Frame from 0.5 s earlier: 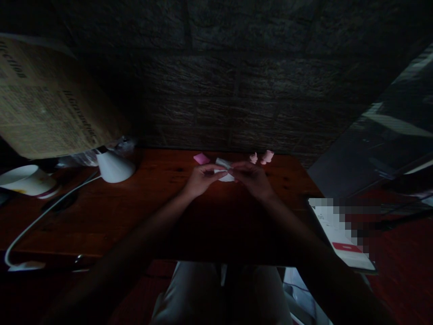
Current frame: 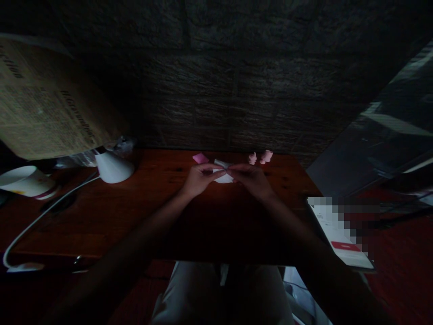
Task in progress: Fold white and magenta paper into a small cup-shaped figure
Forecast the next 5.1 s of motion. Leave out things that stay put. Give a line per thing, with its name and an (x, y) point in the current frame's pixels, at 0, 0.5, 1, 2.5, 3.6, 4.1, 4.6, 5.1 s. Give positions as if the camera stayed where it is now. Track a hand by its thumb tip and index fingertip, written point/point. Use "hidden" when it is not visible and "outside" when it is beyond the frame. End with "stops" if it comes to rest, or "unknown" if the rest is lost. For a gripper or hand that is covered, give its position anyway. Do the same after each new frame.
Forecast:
left hand: (225, 174)/(224, 170) (226, 173)/(223, 164) (223, 169)/(218, 156) (224, 170)/(220, 163) (226, 172)/(226, 166) stops
right hand: (228, 172)/(227, 172) (229, 172)/(227, 170) (228, 172)/(228, 170) (235, 161)/(235, 172) (232, 174)/(228, 171) (230, 173)/(228, 174) (230, 170)/(229, 176) (229, 176)/(227, 172)

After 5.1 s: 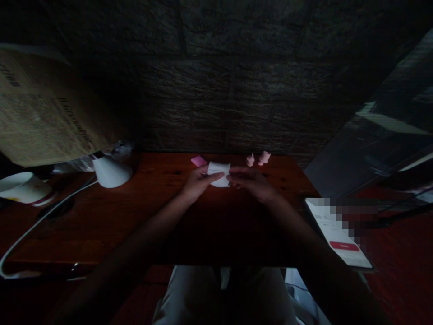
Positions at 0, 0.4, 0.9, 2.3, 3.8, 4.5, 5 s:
white and magenta folded paper: (219, 174) (220, 177) (220, 177) (225, 177) (232, 176) stops
left hand: (225, 174)/(224, 169) (226, 177)/(225, 172) (226, 176)/(226, 172) (223, 169)/(221, 176) (228, 182)/(225, 178) stops
right hand: (227, 178)/(225, 174) (227, 179)/(225, 176) (227, 179)/(225, 178) (228, 171)/(228, 176) (230, 167)/(228, 171) (233, 165)/(233, 168) (231, 165)/(234, 171)

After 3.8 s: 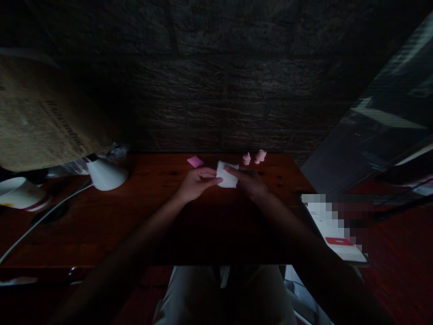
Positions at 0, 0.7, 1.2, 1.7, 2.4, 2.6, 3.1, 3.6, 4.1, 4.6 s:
left hand: (223, 181)/(220, 178) (223, 183)/(222, 174) (222, 180)/(220, 175) (222, 176)/(221, 178) (223, 181)/(222, 178) (223, 179)/(221, 177) (222, 179)/(221, 177) (223, 180)/(220, 177) (222, 176)/(220, 173) (223, 176)/(219, 169)

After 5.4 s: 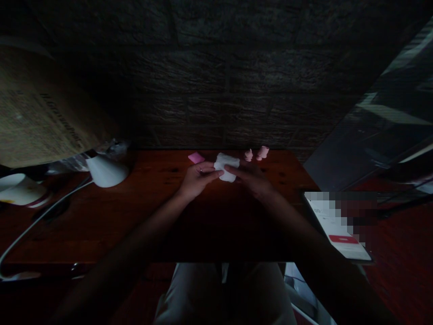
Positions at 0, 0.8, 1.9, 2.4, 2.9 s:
left hand: (225, 175)/(221, 169) (224, 173)/(221, 174) (223, 167)/(217, 176) (220, 167)/(215, 177) (223, 174)/(221, 176)

